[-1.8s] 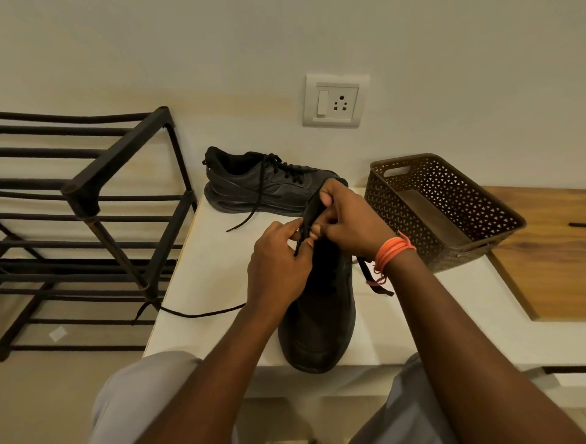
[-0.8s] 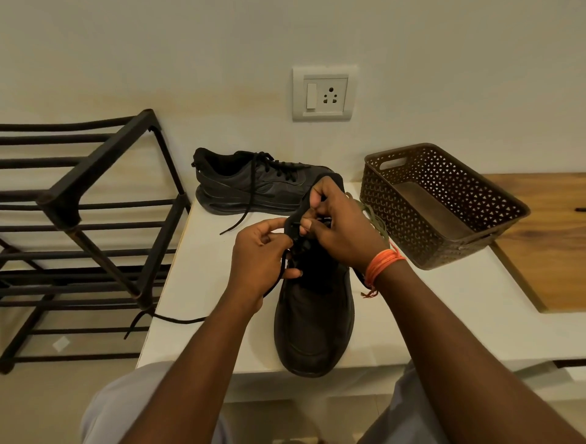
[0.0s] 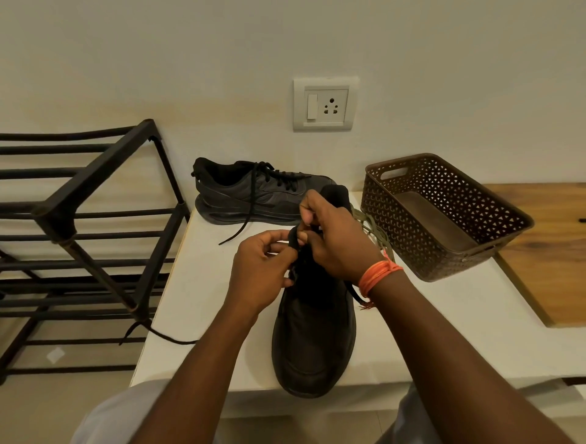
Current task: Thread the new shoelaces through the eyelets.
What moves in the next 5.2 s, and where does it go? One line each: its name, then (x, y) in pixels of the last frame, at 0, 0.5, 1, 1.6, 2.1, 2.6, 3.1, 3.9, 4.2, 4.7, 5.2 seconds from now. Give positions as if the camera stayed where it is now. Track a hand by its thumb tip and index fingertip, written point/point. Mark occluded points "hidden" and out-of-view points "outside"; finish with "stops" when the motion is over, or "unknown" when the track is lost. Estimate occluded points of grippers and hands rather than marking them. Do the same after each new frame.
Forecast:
black sneaker: (315, 305) (309, 299) (308, 299) (313, 297) (322, 292) (322, 293) (327, 294) stops
black shoelace: (307, 273) (298, 268) (296, 272) (299, 272) (302, 264) (301, 283) (280, 318) (295, 295) (318, 291) (331, 263) (325, 266)
left hand: (292, 244)/(293, 229) (245, 220)/(253, 221) (275, 233)/(268, 235) (264, 230)/(266, 220) (236, 230)/(227, 230) (288, 278)/(282, 263) (243, 286)/(253, 263) (252, 283)/(244, 293) (304, 280)/(301, 244) (332, 245)/(344, 236) (316, 226)/(321, 228)
right hand: (307, 230)/(305, 222) (305, 258)/(309, 237) (309, 279)/(321, 253) (313, 285)/(322, 251) (321, 278)/(316, 229) (322, 282)/(340, 226) (279, 346)/(278, 366) (347, 301)/(337, 298) (328, 281)/(324, 271) (338, 245)/(339, 234) (341, 250)/(347, 245)

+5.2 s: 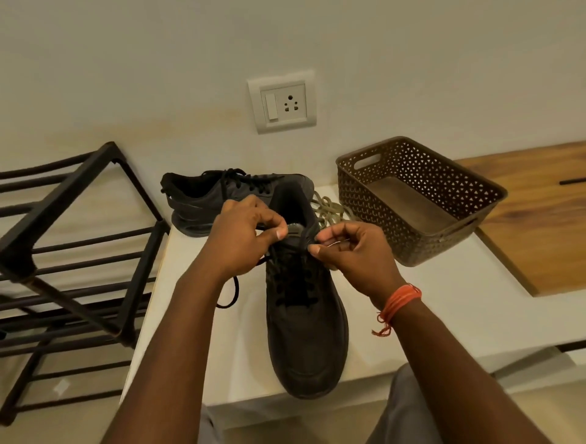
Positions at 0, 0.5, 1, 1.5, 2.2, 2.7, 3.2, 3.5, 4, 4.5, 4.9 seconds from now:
black sneaker: (303, 293) (303, 294) (307, 298) (307, 299) (295, 328) (290, 326) (288, 334) stops
black shoelace: (293, 267) (295, 269) (303, 268) (297, 272) (290, 293) (287, 284) (290, 285) (286, 289) (281, 292) (274, 309) (279, 303)
left hand: (285, 226)/(290, 228) (292, 235)/(297, 230) (292, 239)/(297, 236) (297, 250)/(276, 224) (287, 306)/(239, 245) (308, 314)/(263, 243) (300, 318)/(260, 252) (297, 317)/(255, 250) (297, 313)/(241, 248) (213, 321)/(179, 302) (220, 286)/(204, 280)
right hand: (312, 248)/(319, 241) (295, 243)/(318, 234) (305, 242)/(307, 234) (312, 228)/(309, 231) (398, 314)/(407, 298) (317, 254)/(317, 264) (362, 251)/(361, 262) (336, 266)/(343, 248) (329, 271)/(331, 287) (318, 298)/(325, 284) (308, 293)/(305, 320)

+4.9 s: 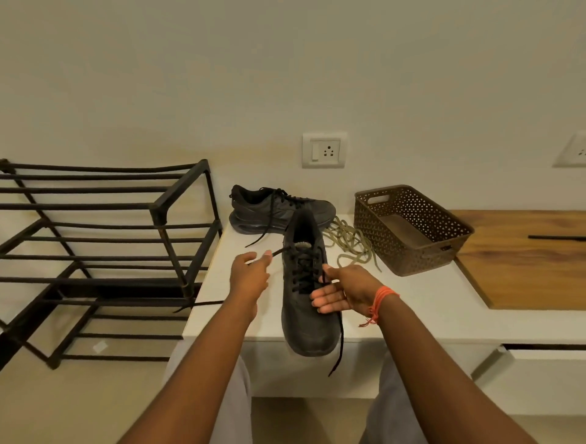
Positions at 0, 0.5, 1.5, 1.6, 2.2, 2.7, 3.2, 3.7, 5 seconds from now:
left hand: (270, 253)/(257, 252) (278, 199)/(290, 189) (309, 231)/(305, 213) (304, 230)/(305, 214) (298, 229)/(302, 238) (273, 254)/(270, 258) (287, 250)/(284, 260) (271, 247)/(272, 263) (293, 239)/(296, 234)
right hand: (325, 267)/(320, 284) (326, 204)/(333, 190) (308, 215)/(312, 222) (311, 217)/(312, 222) (294, 240)/(299, 239) (372, 273)/(388, 285) (313, 260)/(325, 255) (344, 266)/(348, 271) (315, 236)/(309, 229)

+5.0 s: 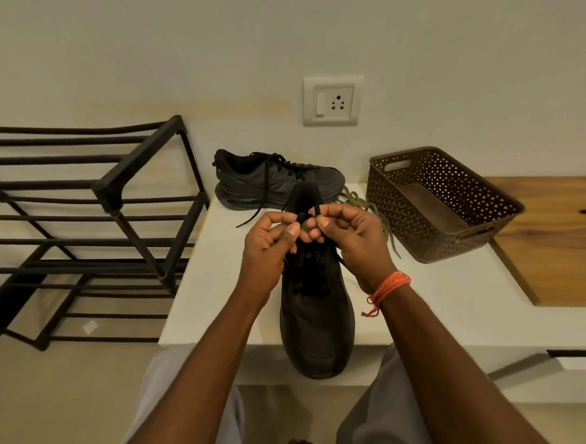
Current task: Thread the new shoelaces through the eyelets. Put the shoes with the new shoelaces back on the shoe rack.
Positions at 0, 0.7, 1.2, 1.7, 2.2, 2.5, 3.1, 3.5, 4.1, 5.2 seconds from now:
black sneaker: (315, 287) (315, 287) (315, 287) (315, 287) (315, 287) (315, 287) (315, 287) (316, 281) (221, 297) (164, 286)
black shoelace: (309, 254) (311, 255) (313, 256) (311, 257) (310, 262) (306, 255) (313, 256) (313, 248) (246, 253) (156, 242)
left hand: (293, 224)/(297, 217) (309, 226)/(299, 220) (305, 220)/(300, 215) (302, 226)/(296, 221) (303, 224)/(295, 221) (297, 213)/(295, 206) (268, 245)/(269, 237) (269, 215)/(306, 202) (194, 303)/(169, 277) (195, 332)/(140, 286)
right hand: (322, 220)/(315, 211) (317, 224)/(312, 215) (318, 220)/(314, 212) (311, 234)/(307, 232) (304, 227)/(308, 219) (306, 220)/(303, 215) (367, 247)/(366, 236) (342, 270)/(360, 247) (334, 252)/(342, 246) (209, 163)/(251, 157)

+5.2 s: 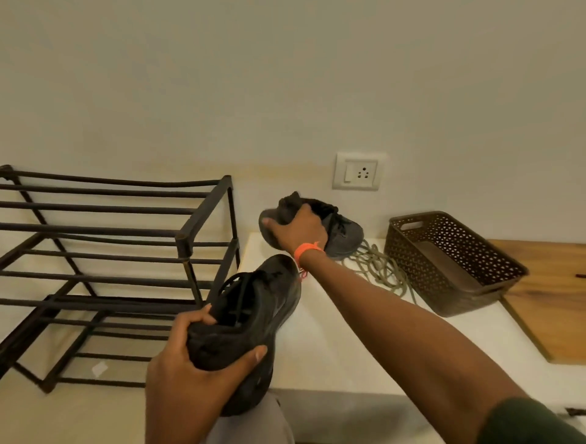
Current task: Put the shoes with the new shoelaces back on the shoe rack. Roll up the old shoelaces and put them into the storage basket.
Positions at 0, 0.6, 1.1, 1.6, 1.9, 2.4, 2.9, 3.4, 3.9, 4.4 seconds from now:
black sneaker: (249, 325) outside outside (93, 259) (123, 265) (119, 279) stops
black sneaker: (316, 229) outside (87, 387) (161, 258) (179, 262) (179, 271) stops
black shoelace: (240, 287) outside outside (82, 238) (116, 246) hidden hidden hidden hidden hidden
olive green shoelace: (388, 276) (388, 276) (388, 276) (388, 276) (388, 276) (388, 276) (384, 271) (366, 299) (374, 301) (355, 305)
left hand: (267, 368)/(222, 324) outside outside (110, 282)/(67, 263) (136, 288)/(91, 260) (296, 310)/(297, 298) (363, 311)/(364, 273) (336, 292)/(333, 262) (318, 275)/(309, 249) (305, 277)/(308, 295)
right hand: (262, 219)/(293, 214) outside outside (125, 314)/(140, 284) (161, 302)/(160, 259) (313, 310)/(312, 306) (362, 289)/(363, 290) (390, 293)/(382, 318) (408, 304)/(399, 323) (440, 347)/(424, 354)

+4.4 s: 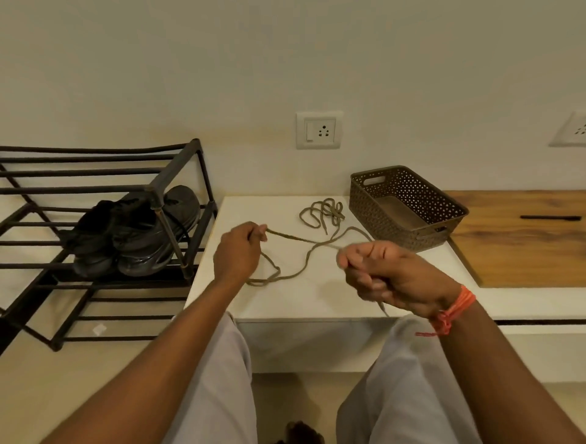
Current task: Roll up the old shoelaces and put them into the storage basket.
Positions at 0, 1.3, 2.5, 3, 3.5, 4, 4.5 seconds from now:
olive green shoelace: (307, 245) (318, 240) (344, 233) (339, 278) (344, 273) (362, 227) (387, 197)
left hand: (261, 224)/(265, 239) (308, 239)/(309, 266) (327, 268)/(325, 286) (336, 258)/(344, 235) (345, 269)/(347, 280) (360, 203)/(361, 220) (348, 158)/(344, 169)
right hand: (348, 257)/(337, 264) (323, 213)/(312, 219) (356, 196)/(313, 235) (325, 246)/(345, 288) (326, 250)/(356, 291) (373, 204)/(359, 220) (394, 197)/(392, 194)

